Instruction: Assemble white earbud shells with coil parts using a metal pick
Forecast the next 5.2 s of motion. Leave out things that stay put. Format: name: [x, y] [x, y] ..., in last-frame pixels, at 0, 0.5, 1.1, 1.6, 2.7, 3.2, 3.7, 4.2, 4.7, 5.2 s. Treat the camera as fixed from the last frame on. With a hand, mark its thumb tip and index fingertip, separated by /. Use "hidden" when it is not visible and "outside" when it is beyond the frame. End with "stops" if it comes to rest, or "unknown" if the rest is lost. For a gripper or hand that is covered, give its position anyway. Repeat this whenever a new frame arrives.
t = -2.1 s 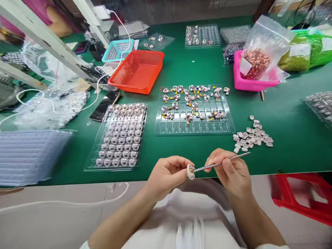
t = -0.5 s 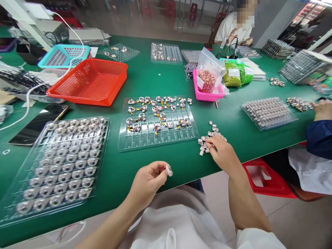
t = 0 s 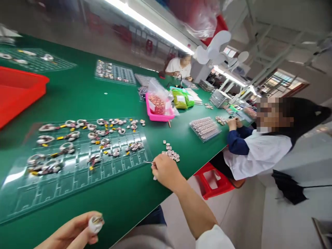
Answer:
thin metal pick: [149, 163] hidden hidden hidden [112, 215] [124, 207] [114, 222] [115, 225] [119, 219] [118, 213]
white clip earbud shell: [105, 233] [100, 248] outside outside [64, 238] [83, 247] outside outside outside [91, 248]
small white earbud cap: hidden hidden hidden [94, 221] [99, 218] [103, 225] [88, 245] [87, 247] hidden hidden
right hand: [156, 166]/[156, 166] [113, 211]/[108, 207] [97, 225]/[93, 220] [100, 224]/[91, 220] [99, 224]/[101, 220] [103, 229]/[104, 223] [98, 242]/[87, 241] [99, 242]/[88, 238] [93, 245]/[90, 237] [95, 243]/[85, 240]

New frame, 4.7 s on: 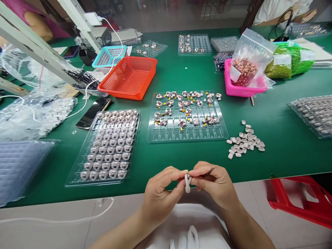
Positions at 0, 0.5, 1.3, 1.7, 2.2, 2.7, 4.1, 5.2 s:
thin metal pick: [207, 176] [204, 170] [205, 169] [205, 171] [204, 174] hidden hidden hidden
white clip earbud shell: [187, 183] [189, 183] [190, 180] [190, 182] [191, 185] [188, 174] [188, 174] [191, 195]
left hand: [186, 182]/[191, 174] [187, 182]/[196, 175] [184, 183]/[197, 170] [189, 180]/[192, 171] [192, 182]/[190, 178] [189, 171]/[191, 168] [190, 174]/[192, 169] [192, 192]/[190, 178]
right hand: [191, 182]/[190, 176] [191, 181]/[184, 175] [192, 178]/[187, 174] [193, 179]/[187, 175] [195, 184]/[192, 183] [195, 183]/[190, 170] [191, 178]/[188, 171] [192, 195]/[190, 189]

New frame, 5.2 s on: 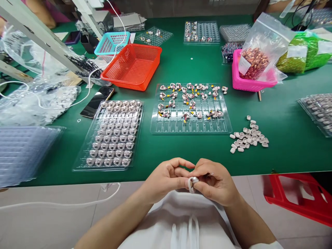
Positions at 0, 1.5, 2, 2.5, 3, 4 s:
thin metal pick: hidden hidden [220, 174] [211, 161] [208, 152] hidden
white clip earbud shell: [192, 184] [207, 184] [207, 179] [198, 168] [203, 160] [189, 170]
left hand: [194, 181]/[192, 169] [208, 209]/[205, 163] [209, 195]/[206, 160] [201, 180]/[196, 154] [204, 175]/[196, 151] [188, 166]/[185, 172]
right hand: [194, 184]/[192, 179] [200, 187]/[196, 180] [203, 180]/[197, 183] [195, 171]/[192, 173] [201, 158]/[196, 170] [191, 174]/[189, 161]

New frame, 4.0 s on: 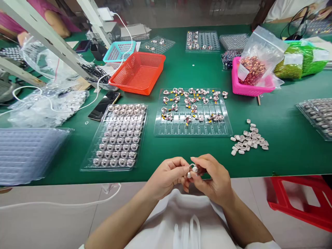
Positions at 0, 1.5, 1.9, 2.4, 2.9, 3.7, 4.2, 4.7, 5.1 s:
thin metal pick: hidden hidden hidden hidden hidden hidden [202, 149] [202, 166] [204, 167]
white clip earbud shell: [192, 170] [193, 175] [172, 175] hidden hidden hidden hidden hidden hidden
white earbud shell with yellow wired part: [188, 120] [188, 120] [188, 120] [188, 120] [188, 120] [189, 120] [187, 158] [190, 168] [191, 173]
left hand: [191, 166]/[188, 173] [202, 193]/[198, 163] [169, 175]/[172, 167] [106, 113]/[110, 112] [107, 119]/[113, 116] [183, 158]/[186, 155] [185, 165]/[186, 150] [191, 172]/[194, 163] [191, 179]/[194, 170]
right hand: [194, 174]/[192, 161] [196, 180]/[190, 173] [183, 178]/[171, 163] [188, 174]/[179, 166] [197, 169]/[190, 164] [192, 120]/[192, 118] [194, 156]/[195, 155] [195, 174]/[191, 163] [195, 173]/[198, 174]

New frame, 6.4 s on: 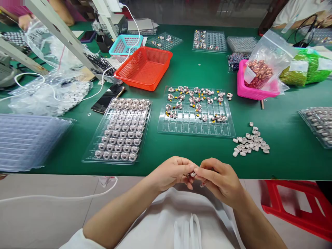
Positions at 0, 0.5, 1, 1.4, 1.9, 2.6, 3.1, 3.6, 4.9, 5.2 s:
thin metal pick: [213, 173] [211, 165] [209, 161] [207, 162] hidden hidden [210, 164] [210, 164] hidden hidden
white earbud shell with yellow wired part: [193, 173] [197, 166] [197, 166] [196, 168] [195, 168] [196, 168] [199, 167] [197, 166] [196, 167] [195, 168]
left hand: [198, 166]/[198, 175] [198, 170]/[196, 164] [198, 169]/[197, 166] [197, 171]/[198, 170] [195, 171]/[197, 170] [196, 173]/[198, 166] [197, 173]/[203, 164] [197, 172]/[202, 164] [193, 170]/[200, 166] [195, 171]/[198, 167]
right hand: [204, 176]/[195, 172] [203, 166]/[203, 166] [203, 164]/[199, 165] [201, 164]/[198, 165] [201, 170]/[196, 166] [200, 173]/[198, 168] [202, 170]/[201, 166] [201, 169]/[198, 165] [200, 173]/[197, 168] [200, 173]/[197, 170]

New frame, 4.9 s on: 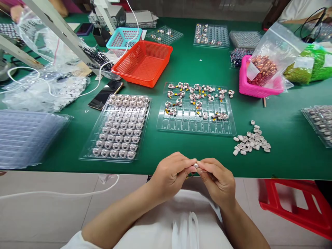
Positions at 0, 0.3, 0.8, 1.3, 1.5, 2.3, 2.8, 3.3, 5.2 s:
thin metal pick: hidden hidden hidden [208, 171] [209, 173] [208, 171] [207, 170] [210, 163] [202, 162]
white earbud shell with yellow wired part: [196, 167] [195, 168] [193, 170] [192, 171] [193, 173] [193, 174] [190, 162] [193, 164] hidden
left hand: [192, 169]/[199, 165] [194, 170]/[198, 166] [198, 174]/[188, 169] [196, 177]/[186, 169] [198, 174]/[188, 168] [193, 177]/[195, 172] [194, 162]/[193, 159] [192, 162]/[197, 160] unknown
right hand: [200, 172]/[197, 167] [199, 172]/[196, 170] [197, 171]/[193, 173] [194, 173]/[193, 177] [194, 171]/[192, 176] [200, 172]/[191, 168] [197, 170]/[200, 164] [200, 164]/[198, 166] [197, 171]/[196, 163]

